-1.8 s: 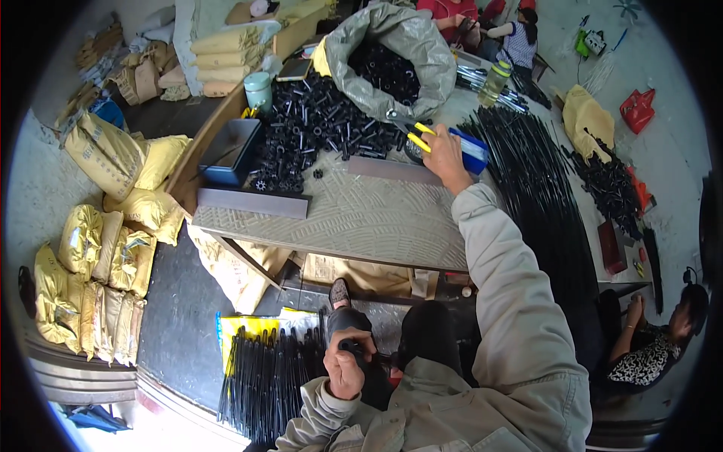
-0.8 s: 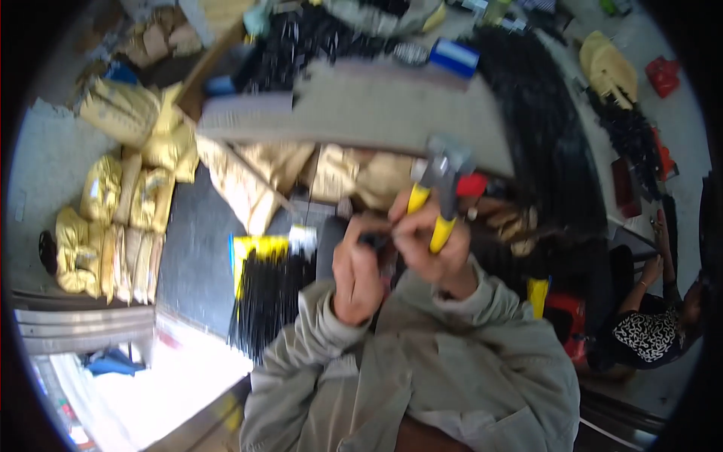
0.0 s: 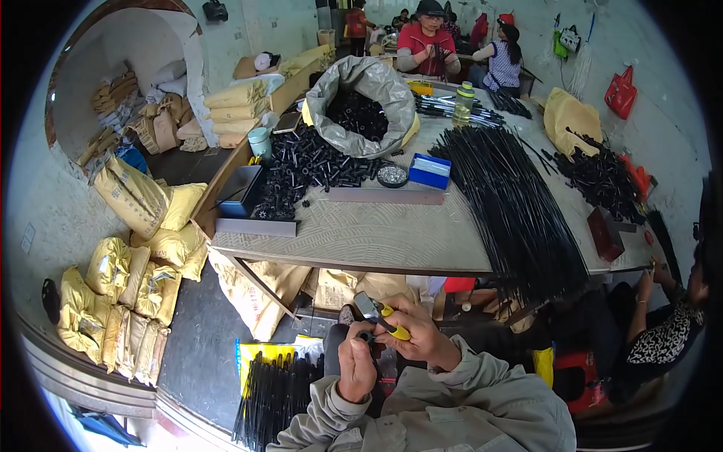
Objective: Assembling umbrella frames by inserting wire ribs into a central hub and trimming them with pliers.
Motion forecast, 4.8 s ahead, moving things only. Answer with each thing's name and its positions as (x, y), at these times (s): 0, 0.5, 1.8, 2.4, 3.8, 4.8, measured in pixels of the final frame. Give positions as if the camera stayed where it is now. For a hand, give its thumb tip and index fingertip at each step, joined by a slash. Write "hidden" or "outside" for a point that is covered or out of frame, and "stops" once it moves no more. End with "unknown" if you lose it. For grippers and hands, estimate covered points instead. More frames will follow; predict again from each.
yellow-handled end-cutting pliers: (381, 316) (393, 304) (381, 333) (371, 333) (415, 238) (425, 230)
black umbrella rib assembly with hub: (364, 337) (366, 336) (336, 344) (327, 346) (269, 367) hidden
left hand: (354, 338)/(376, 332) (359, 337)/(377, 330) (325, 352)/(349, 333) (315, 351)/(340, 332) (150, 389)/(147, 367) (344, 343)/(337, 329)
right hand: (375, 341)/(380, 321) (375, 338)/(379, 329) (412, 320)/(410, 312) (406, 317)/(400, 304) (423, 256)/(422, 239) (475, 209)/(487, 198)

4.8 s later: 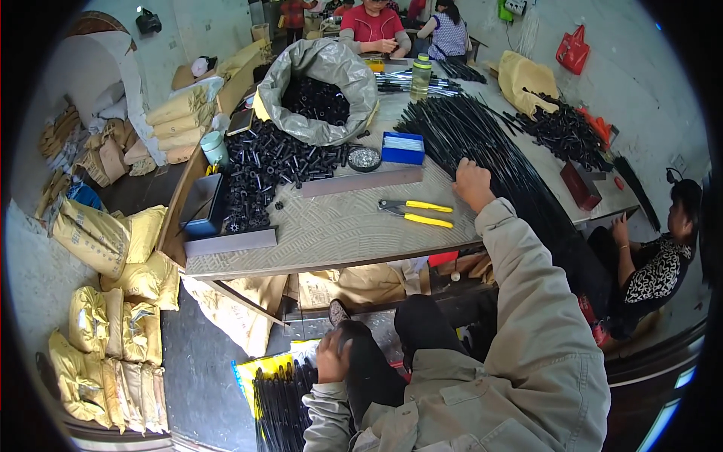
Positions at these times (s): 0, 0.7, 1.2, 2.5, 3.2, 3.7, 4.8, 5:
bundle of black umbrella ribs: hidden hidden hidden (561, 115) (489, 93) (420, 115) (372, 214) (385, 204)
left hand: (350, 344)/(339, 332) (463, 263)/(470, 238) (482, 204)/(465, 176) (487, 206)/(476, 178) (472, 281)/(474, 261) (430, 146)/(411, 140) (341, 187)/(351, 182) (266, 203)/(287, 197)
right hand: (454, 181)/(465, 169) (461, 160)/(470, 162) (464, 156)/(465, 157) (560, 128)/(562, 147) (481, 110)/(474, 116) (406, 136)/(408, 132) (401, 246)/(396, 245) (443, 196)/(433, 200)

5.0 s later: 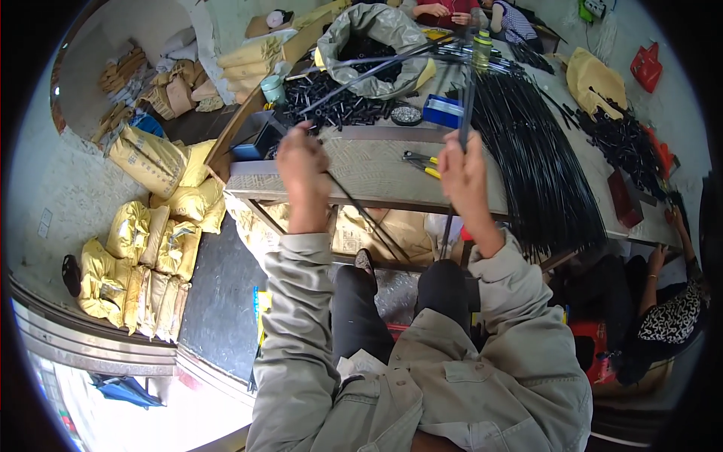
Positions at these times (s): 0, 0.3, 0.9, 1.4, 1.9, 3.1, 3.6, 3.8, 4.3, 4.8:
bundle of black umbrella ribs: (390, 141) (382, 142) (383, 155) (358, 148) (366, 154) (405, 161) (423, 177) (381, 192) (396, 174) (378, 180)
left hand: (291, 127)/(309, 125) (353, 109)/(373, 116) (376, 124)/(385, 129) (358, 122)/(368, 130) (361, 123)/(377, 117) (405, 132)/(415, 118) (371, 151)/(366, 140) (370, 156)/(370, 139) (389, 208)/(398, 197) (362, 158)/(371, 128)
right hand: (445, 143)/(437, 146) (407, 154)/(405, 161) (396, 196)/(395, 194) (446, 146)/(440, 151) (501, 122)/(486, 127) (419, 174)/(414, 177) (420, 198)/(405, 198) (406, 241)/(388, 242) (414, 235)/(399, 238) (389, 242)/(382, 240)

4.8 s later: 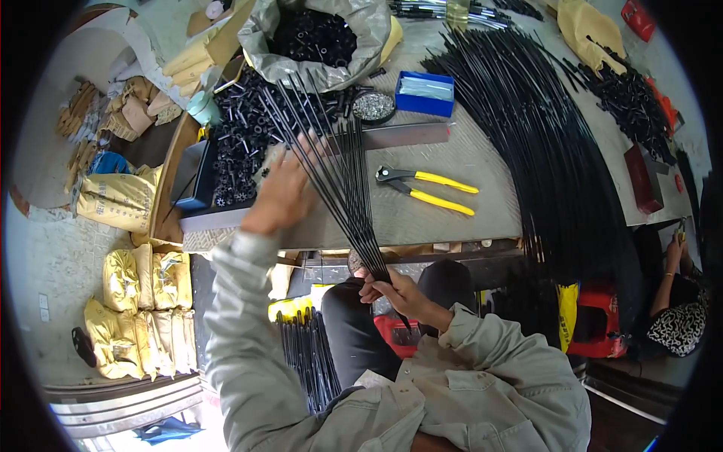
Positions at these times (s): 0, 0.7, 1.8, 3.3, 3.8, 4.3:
bundle of black umbrella ribs: (350, 203) (360, 198) (361, 181) (357, 214) stops
left hand: (322, 187)/(325, 143) (365, 243)/(380, 208) (382, 253)/(375, 196) (368, 242)/(367, 194) (372, 252)/(367, 193) (380, 257)/(370, 194)
right hand: (377, 283)/(368, 279) (404, 213)/(403, 199) (405, 82)/(406, 79) (381, 121)/(375, 123) (375, 124)/(372, 124) (388, 120)/(390, 122)

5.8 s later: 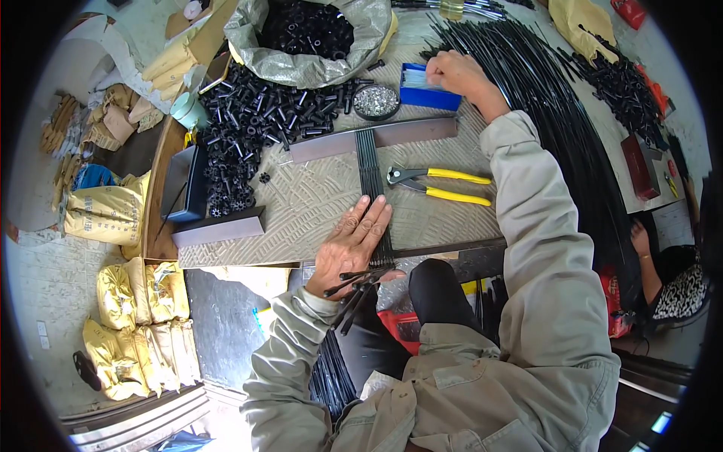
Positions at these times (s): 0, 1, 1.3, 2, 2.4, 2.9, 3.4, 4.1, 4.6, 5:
bundle of black umbrella ribs: (375, 209) (374, 226) (373, 225) (376, 230) (373, 201) (377, 190) (379, 276) (389, 276) (382, 283) (370, 286)
short thin metal wire: hidden (373, 125) (368, 128) (372, 129) (360, 119) hidden hidden hidden hidden hidden
short thin metal wire: hidden hidden hidden hidden hidden hidden (417, 264) (417, 254) (419, 269) (399, 281)
left hand: (402, 275)/(387, 208) (399, 273)/(384, 210) (398, 272)/(382, 211) (400, 272)/(388, 212) (399, 255)/(387, 200) (399, 260)/(394, 207) (401, 264)/(412, 216) (395, 264)/(412, 228) (412, 280)/(420, 245) (406, 291)/(396, 245)
right hand: (432, 76)/(433, 75) (396, 121)/(388, 122) (391, 122)/(384, 123) (389, 118)/(391, 119) (432, 75)/(431, 76) (445, 69)/(443, 71) (459, 269)/(448, 263) (493, 243)/(453, 246) (461, 263)/(446, 262) (427, 270)/(412, 272)

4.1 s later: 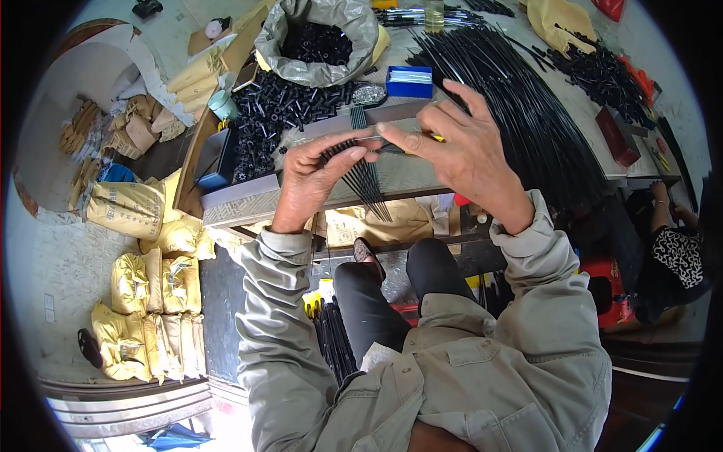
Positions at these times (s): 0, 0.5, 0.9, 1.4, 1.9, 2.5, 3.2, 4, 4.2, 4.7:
bundle of black umbrella ribs: (358, 164) (354, 171) (346, 172) (341, 170) (343, 183) (444, 273) (390, 252) (387, 303) (381, 285) (376, 264)
short thin metal wire: (371, 138) (373, 147) (359, 153) hidden hidden hidden hidden hidden hidden hidden
left hand: (361, 153)/(370, 131) (373, 164)/(378, 144) (373, 181)/(366, 154) (370, 188)/(357, 152) (384, 208)/(377, 165) (380, 256)/(347, 236) (408, 292)/(407, 280) (367, 261)/(386, 264) (372, 250)/(384, 256) (376, 240)/(386, 248)
right hand: (425, 137)/(388, 126) (402, 146)/(384, 134) (379, 150)/(362, 136) (366, 150)/(336, 130) (368, 177)/(356, 170) (607, 346)/(608, 340) (399, 314)/(396, 313) (352, 246)/(329, 250) (319, 84)/(315, 83) (340, 65)/(340, 62)

